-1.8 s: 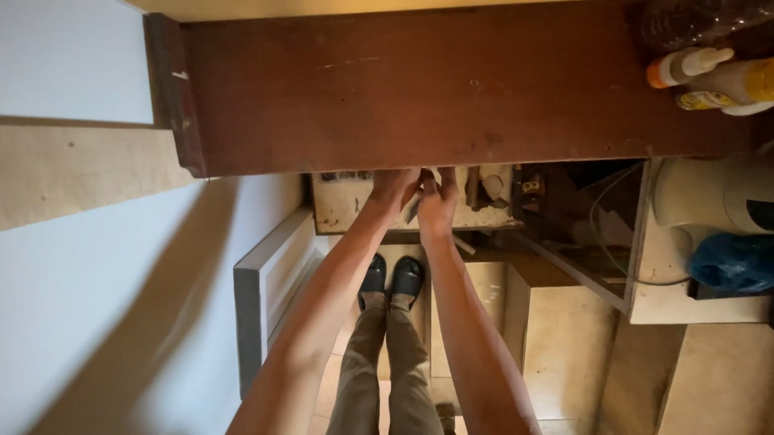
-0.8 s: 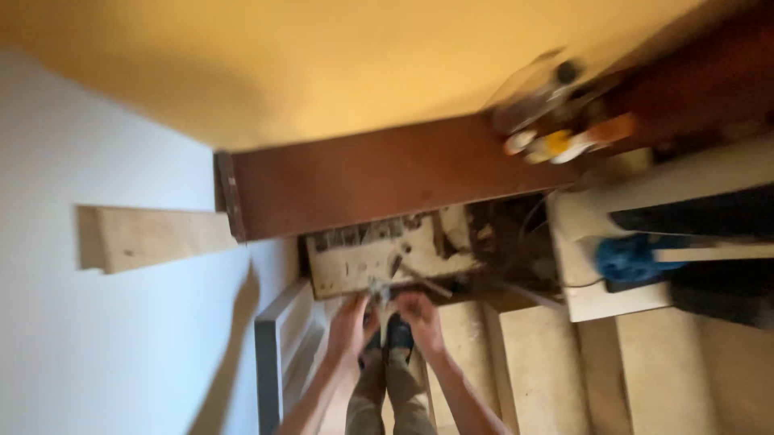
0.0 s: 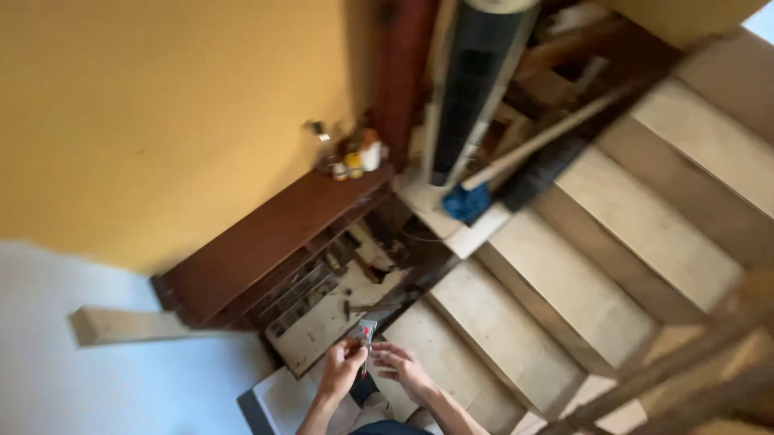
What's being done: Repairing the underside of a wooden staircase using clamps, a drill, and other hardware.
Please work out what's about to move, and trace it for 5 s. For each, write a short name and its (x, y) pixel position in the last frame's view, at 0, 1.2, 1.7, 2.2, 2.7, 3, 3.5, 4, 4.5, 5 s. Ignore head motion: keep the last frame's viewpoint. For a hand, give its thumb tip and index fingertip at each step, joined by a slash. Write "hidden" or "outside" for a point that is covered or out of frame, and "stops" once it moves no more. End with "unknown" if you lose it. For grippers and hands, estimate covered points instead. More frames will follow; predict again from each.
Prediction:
small silver vise with red-tipped handle: (364, 336) outside outside outside outside outside outside outside outside outside
left hand: (364, 348)/(367, 347) outside outside outside outside outside outside outside outside outside
right hand: (384, 352)/(373, 347) outside outside outside outside outside outside outside outside outside

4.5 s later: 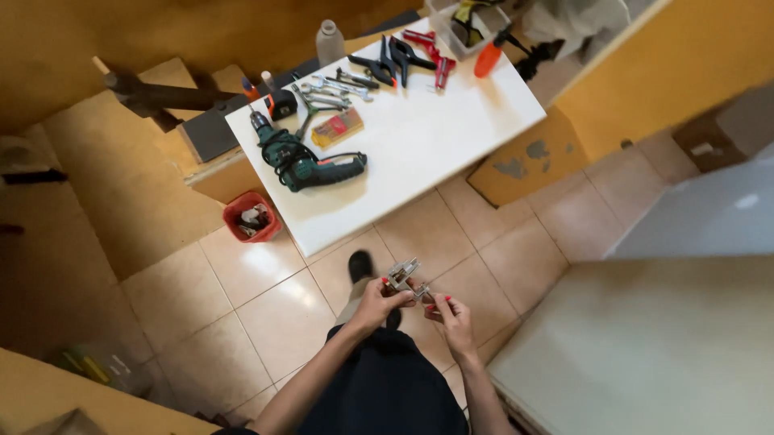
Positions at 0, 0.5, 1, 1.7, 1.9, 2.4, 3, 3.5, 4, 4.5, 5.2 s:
small silver vise with red-tipped handle: (403, 278) (399, 176) (380, 133) (362, 117) (358, 111) (362, 109) (362, 109) (362, 109) hidden hidden hidden
left hand: (409, 293)/(413, 285) (406, 186)/(407, 181) (391, 138)/(389, 138) (373, 121)/(369, 125) (367, 116)/(364, 122) (361, 121)/(359, 122) (398, 145)/(385, 139) (414, 215)/(403, 223) (463, 361)/(456, 361) outside outside
right hand: (440, 295)/(427, 297) (437, 198)/(435, 195) (415, 143)/(414, 141) (386, 94)/(385, 95) (382, 90)/(380, 87) (379, 97)/(375, 91) (405, 118)/(397, 117) (403, 181)/(404, 180) (436, 326)/(436, 319) (443, 419)/(440, 419) outside

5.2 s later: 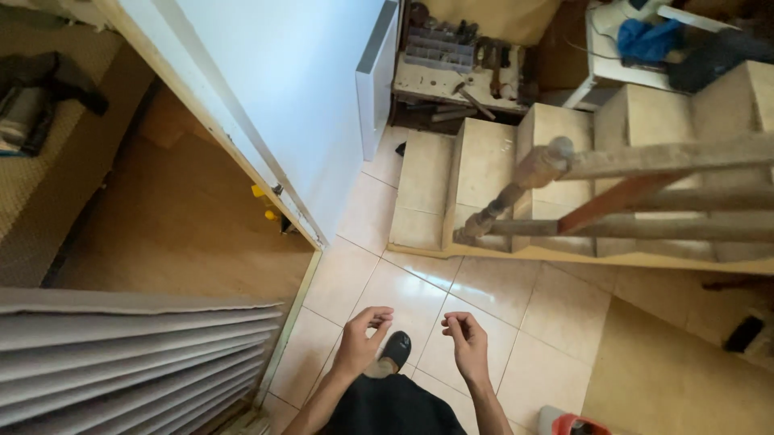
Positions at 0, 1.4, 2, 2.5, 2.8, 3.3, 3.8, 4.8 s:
left hand: (389, 322)/(390, 310) (430, 49)/(432, 49) outside outside outside outside outside outside
right hand: (451, 320)/(445, 319) (466, 71)/(461, 73) outside outside outside outside outside outside

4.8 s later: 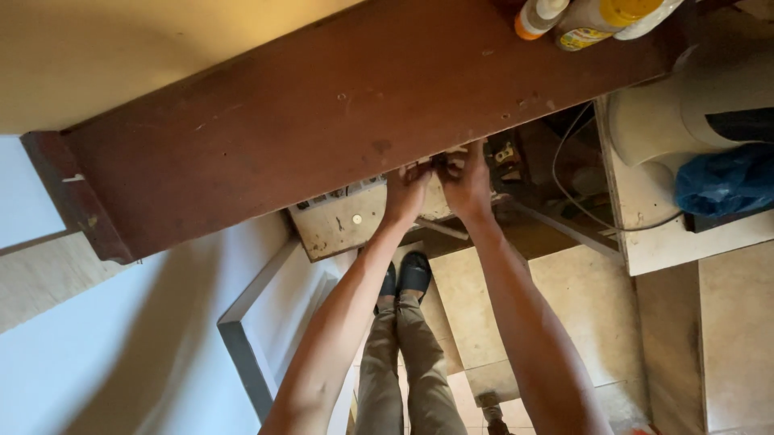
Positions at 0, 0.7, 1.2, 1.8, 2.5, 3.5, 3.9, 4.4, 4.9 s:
black glue gun with wrapped cord: hidden (446, 326) outside outside outside outside outside outside outside
left hand: (431, 171)/(426, 151) (433, 365)/(434, 343) outside outside outside outside outside outside outside
right hand: (439, 164)/(468, 122) (448, 363)/(470, 328) outside outside outside outside outside outside outside

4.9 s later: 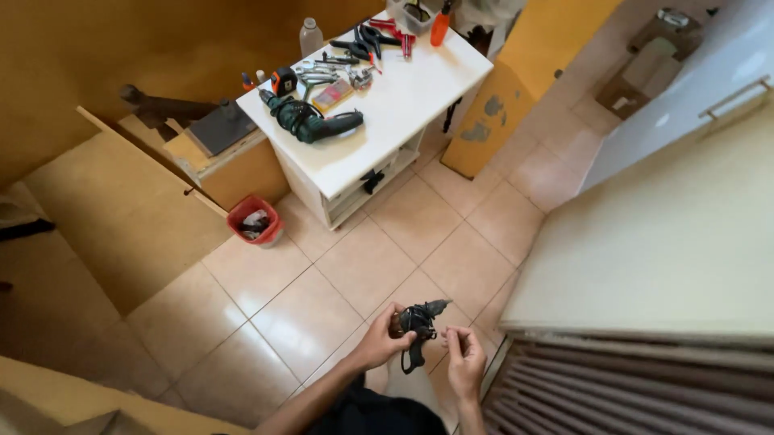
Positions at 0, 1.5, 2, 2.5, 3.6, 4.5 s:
black glue gun with wrapped cord: (418, 324) (425, 63) (395, 55) (385, 44) (384, 34) (384, 34)
left hand: (414, 334)/(409, 319) (427, 41)/(414, 31) (403, 38)/(388, 34) (390, 24)/(376, 29) (389, 26)/(369, 25) (448, 96)/(457, 105)
right hand: (450, 331)/(445, 334) (435, 40)/(431, 32) (403, 26)/(401, 12) (388, 16)/(384, 7) (394, 9)/(385, 3) (425, 67)/(429, 61)

